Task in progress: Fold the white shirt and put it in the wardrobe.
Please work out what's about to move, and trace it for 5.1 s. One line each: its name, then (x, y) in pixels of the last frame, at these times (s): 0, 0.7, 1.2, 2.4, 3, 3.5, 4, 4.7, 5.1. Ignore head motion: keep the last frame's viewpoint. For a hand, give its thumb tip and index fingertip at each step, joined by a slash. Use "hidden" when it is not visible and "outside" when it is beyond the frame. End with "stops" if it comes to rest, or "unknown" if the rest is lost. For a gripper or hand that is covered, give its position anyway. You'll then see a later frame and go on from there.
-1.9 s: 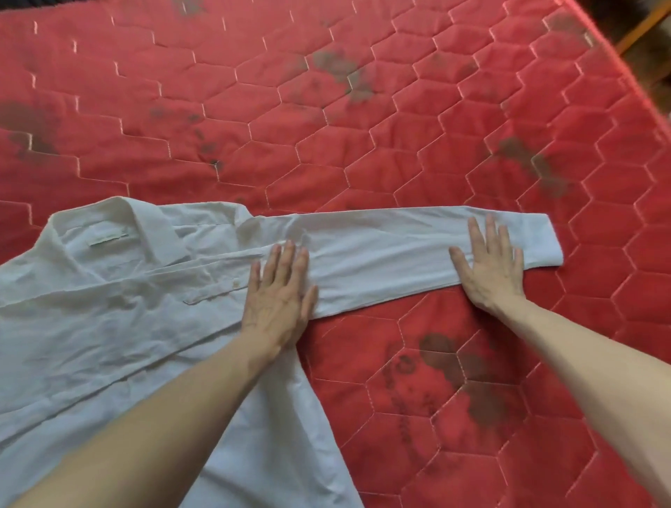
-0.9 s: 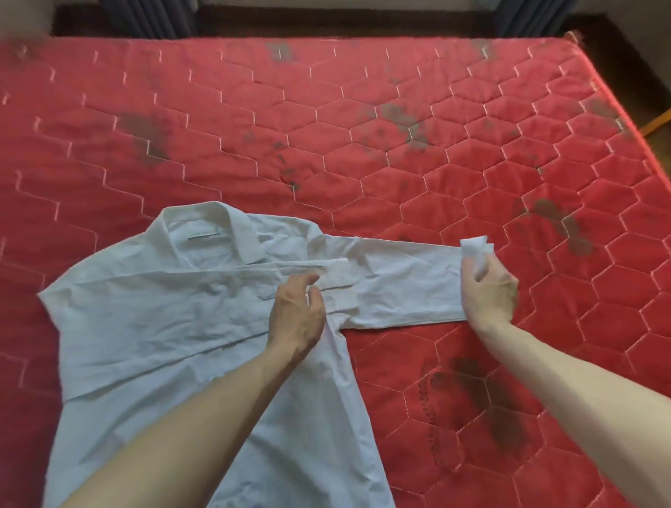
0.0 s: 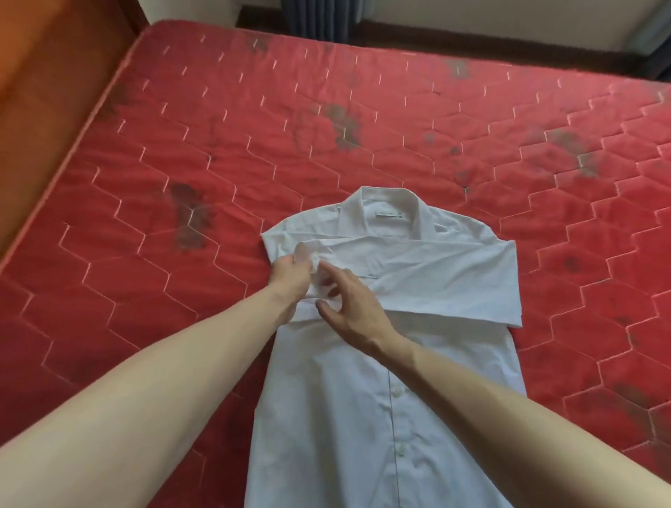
white button-up shirt: (390, 335) (386, 338) (384, 338) (382, 338) (378, 338) (382, 338) (374, 352) stops
left hand: (306, 248)/(317, 266) (282, 272)/(256, 255) (338, 308)/(333, 270) (260, 299)/(298, 265) (309, 279)/(300, 253) (314, 265)/(290, 227) (343, 340)/(333, 305) (303, 488)/(287, 442) (338, 507)/(315, 456)
right hand: (319, 302)/(318, 265) (457, 288)/(472, 271) (461, 274)/(485, 254) (447, 310)/(446, 272) (441, 265)/(449, 239) (453, 254)/(470, 232) (407, 336)/(413, 304) (463, 439)/(474, 403) (456, 500)/(461, 453)

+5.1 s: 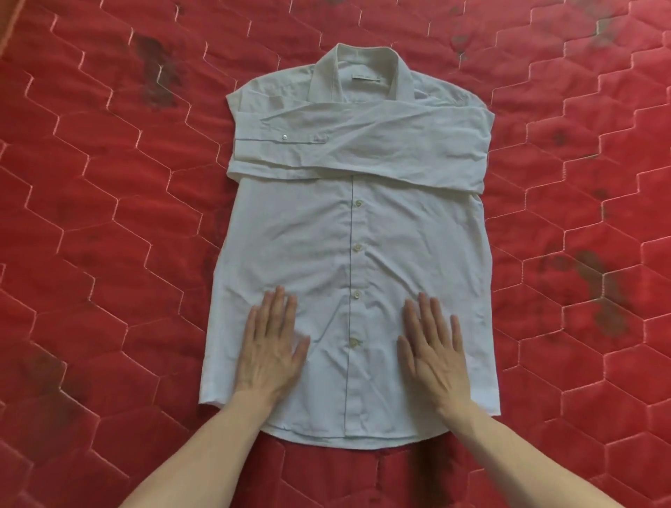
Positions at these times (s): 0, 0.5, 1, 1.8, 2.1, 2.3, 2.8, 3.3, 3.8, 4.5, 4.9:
white button-up shirt: (354, 249) (354, 249) (355, 248) (363, 206) (361, 209) (359, 213) (360, 222) (361, 213) (357, 201) (349, 218) (356, 238)
left hand: (301, 336)/(283, 298) (315, 363)/(309, 325) (219, 362)/(199, 377) (228, 205)/(236, 196) (211, 192)/(231, 196) (219, 160)/(221, 170) (284, 191)/(277, 158) (299, 272)/(307, 234) (233, 255)/(263, 234) (194, 291)/(242, 257) (181, 265)/(180, 274)
right hand: (407, 336)/(417, 302) (439, 350)/(463, 321) (487, 382)/(489, 389) (480, 222)/(482, 217) (490, 202)/(470, 205) (450, 194)/(449, 194) (437, 182)/(461, 158) (423, 256)/(430, 227) (459, 290)/(454, 248) (497, 333)/(469, 294) (502, 343)/(484, 355)

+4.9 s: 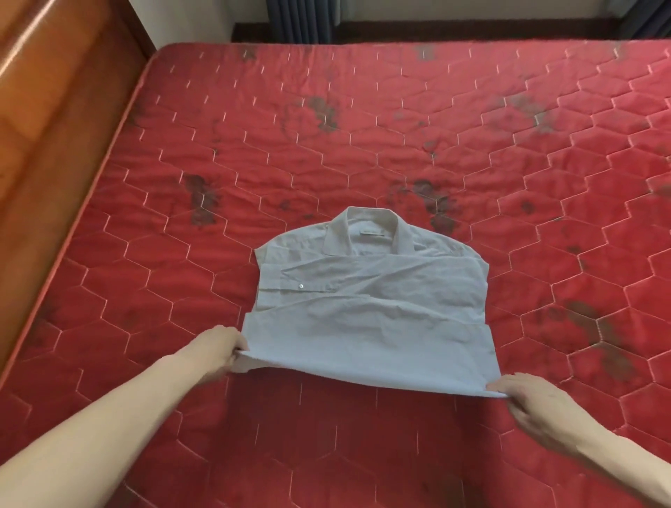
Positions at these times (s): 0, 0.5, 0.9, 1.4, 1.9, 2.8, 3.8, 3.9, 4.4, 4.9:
white button-up shirt: (370, 306) (376, 272) (373, 253) (369, 252) (370, 252) (366, 258) (359, 259) (358, 258) (365, 260) (336, 235)
left hand: (230, 355)/(232, 363) (242, 258)/(245, 266) (255, 210)/(253, 220) (262, 203)/(263, 208) (342, 279)/(345, 263) (349, 261)/(345, 233) (411, 257)/(405, 228) (410, 257)/(403, 228) (382, 284)/(383, 259) (337, 240)/(342, 244)
right hand: (511, 397)/(499, 410) (503, 260)/(498, 275) (489, 220)/(485, 234) (469, 215)/(470, 228) (386, 257)/(381, 236) (453, 259)/(470, 238) (462, 268)/(483, 249) (461, 266)/(483, 248) (446, 265)/(456, 271) (383, 219)/(386, 212)

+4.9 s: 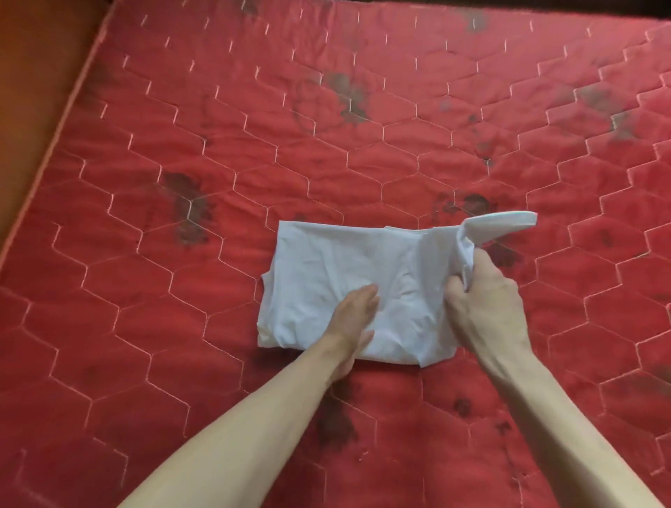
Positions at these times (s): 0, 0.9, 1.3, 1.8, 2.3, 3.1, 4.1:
white button-up shirt: (383, 288) (311, 277) (311, 277) (310, 276) (312, 279) (313, 286) (335, 392)
left hand: (378, 287)/(381, 287) (298, 287)/(310, 279) (247, 266)/(262, 272) (252, 278)/(251, 261) (290, 304)/(274, 265) (265, 281)/(234, 284) (220, 359)/(257, 355)
right hand: (459, 277)/(456, 260) (331, 287)/(329, 253) (330, 298)/(348, 263) (322, 306)/(343, 272) (332, 277)/(358, 245) (352, 296)/(361, 305) (466, 328)/(424, 328)

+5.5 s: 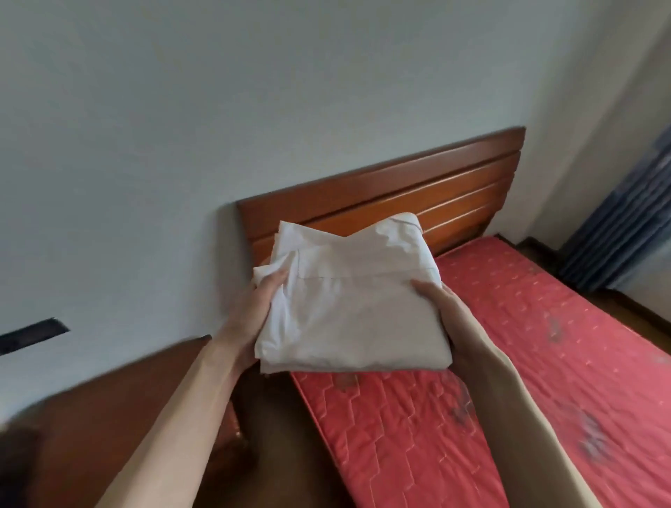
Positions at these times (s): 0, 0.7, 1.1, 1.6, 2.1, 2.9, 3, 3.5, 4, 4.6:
white button-up shirt: (354, 301) outside outside outside outside outside outside outside outside outside
left hand: (293, 268)/(307, 269) outside outside outside unknown
right hand: (412, 279)/(403, 272) (29, 297)/(38, 302) outside outside outside outside outside outside outside outside

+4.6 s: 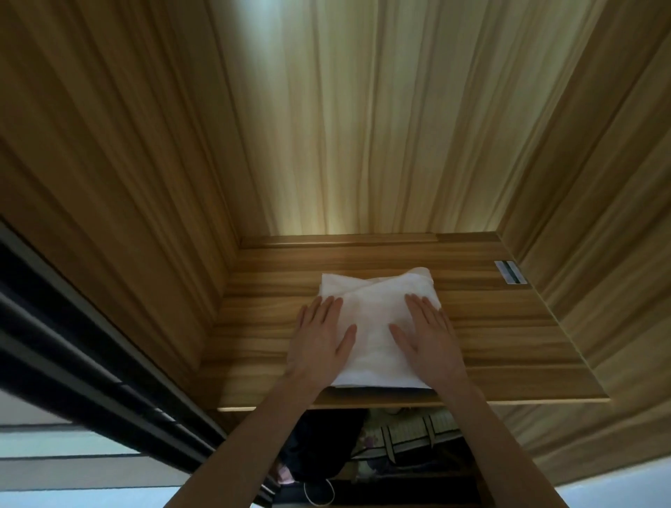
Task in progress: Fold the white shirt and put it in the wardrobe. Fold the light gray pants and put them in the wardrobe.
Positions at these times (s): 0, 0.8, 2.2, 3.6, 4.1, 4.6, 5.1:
left hand: (352, 322)/(338, 298) outside unknown
right hand: (395, 324)/(409, 295) (130, 501)/(169, 395) unknown

